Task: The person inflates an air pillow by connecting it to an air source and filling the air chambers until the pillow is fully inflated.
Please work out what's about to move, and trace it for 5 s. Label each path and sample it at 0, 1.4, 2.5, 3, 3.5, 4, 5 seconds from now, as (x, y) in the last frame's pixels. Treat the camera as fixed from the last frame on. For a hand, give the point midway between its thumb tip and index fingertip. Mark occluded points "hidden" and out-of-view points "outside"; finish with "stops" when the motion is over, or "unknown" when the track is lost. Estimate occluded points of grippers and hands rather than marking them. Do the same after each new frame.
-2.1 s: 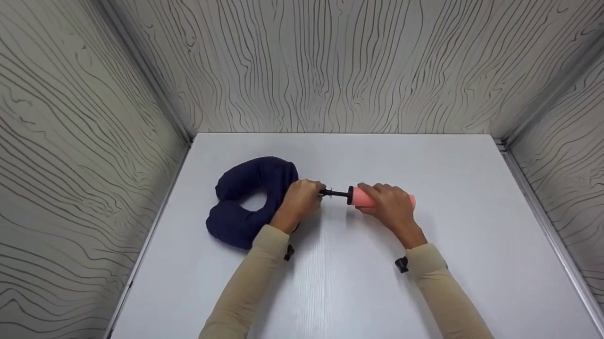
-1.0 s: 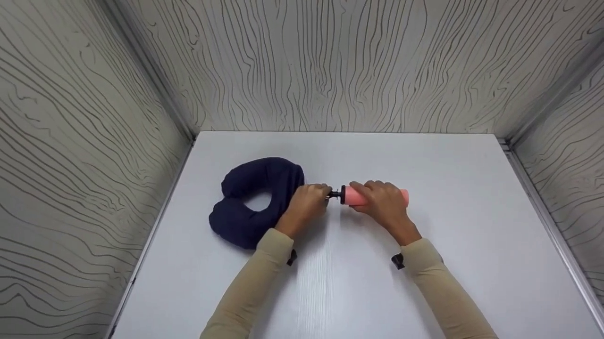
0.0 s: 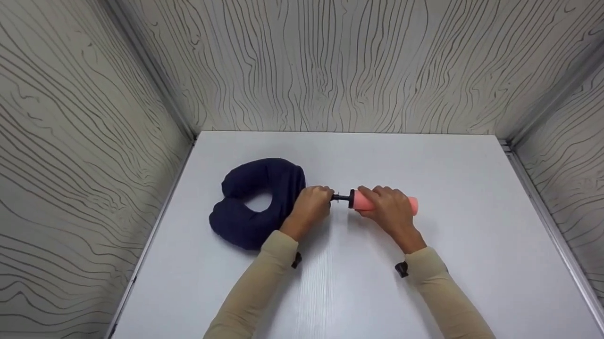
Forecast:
pink hand air pump with black nozzle: (368, 201) (367, 200) (374, 202) (360, 203) (383, 203) (369, 200) (385, 200)
right hand: (365, 208) (364, 207) (371, 210) (359, 210) (382, 211) (366, 207) (384, 208)

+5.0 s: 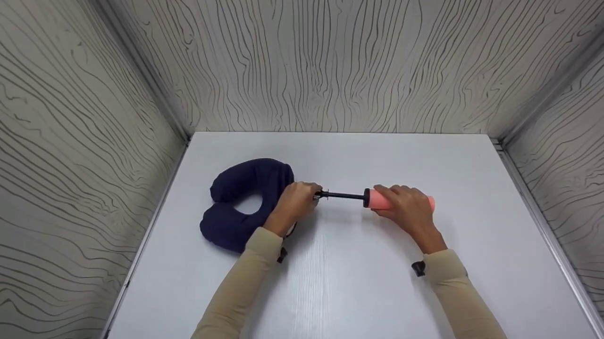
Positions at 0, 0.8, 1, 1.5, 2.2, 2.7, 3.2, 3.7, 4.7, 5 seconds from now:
pink hand air pump with black nozzle: (381, 200) (359, 201) stops
left hand: (325, 203) (335, 209) (334, 209) (334, 207) (331, 195) (311, 193) (312, 203) (305, 202) stops
right hand: (380, 207) (357, 208) (356, 209) (350, 206) (348, 209) stops

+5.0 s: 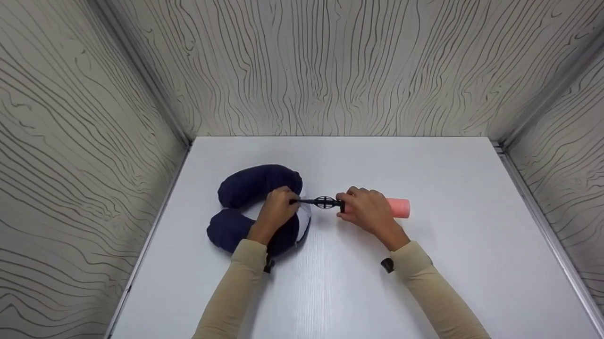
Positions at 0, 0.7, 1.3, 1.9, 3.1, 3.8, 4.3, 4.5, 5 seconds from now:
pink hand air pump with black nozzle: (359, 204) (384, 194) (406, 194) (429, 196) (438, 200) (444, 206) (442, 209) stops
right hand: (345, 215) (370, 199) (391, 194) (418, 192) (441, 198) (445, 206) stops

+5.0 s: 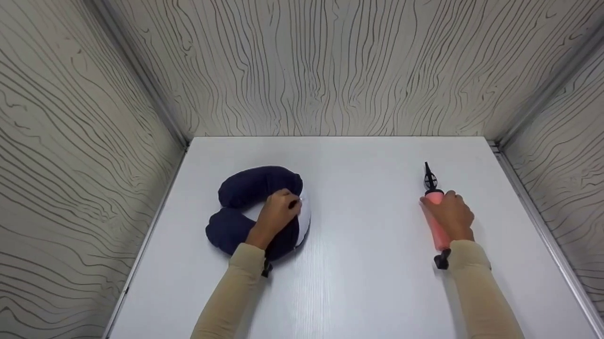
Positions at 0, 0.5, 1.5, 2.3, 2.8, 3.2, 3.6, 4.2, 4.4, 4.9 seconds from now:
navy U-shaped inflatable neck pillow: (265, 194) (265, 194) (280, 195) (295, 196) stops
left hand: (307, 210) (307, 210) (319, 209) (333, 210) stops
right hand: (441, 207) (442, 203) (390, 198) (345, 204) (340, 208) stops

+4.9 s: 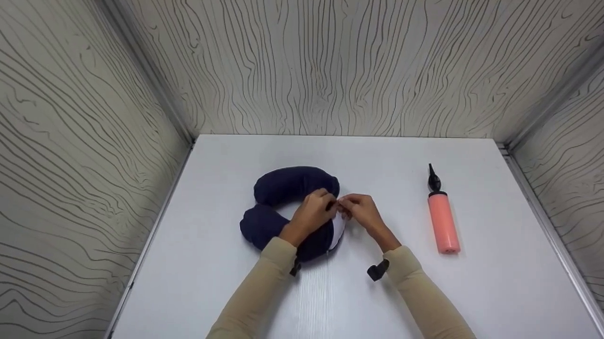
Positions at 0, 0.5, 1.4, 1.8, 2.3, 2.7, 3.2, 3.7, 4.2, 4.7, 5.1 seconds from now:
right hand: (345, 210) (344, 213) (343, 213) (345, 211) (347, 206) (349, 208) (351, 213) (351, 213) (352, 218) (352, 220) (344, 248)

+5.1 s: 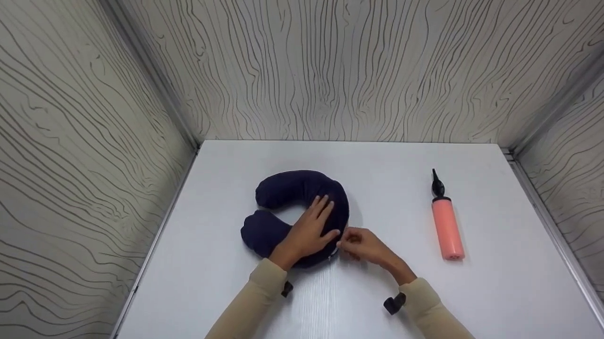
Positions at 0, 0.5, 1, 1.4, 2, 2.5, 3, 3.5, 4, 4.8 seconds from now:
right hand: (346, 253) (338, 257) (339, 247) (338, 249) (347, 245) (352, 234) (355, 225) (355, 227) (346, 237) (347, 238)

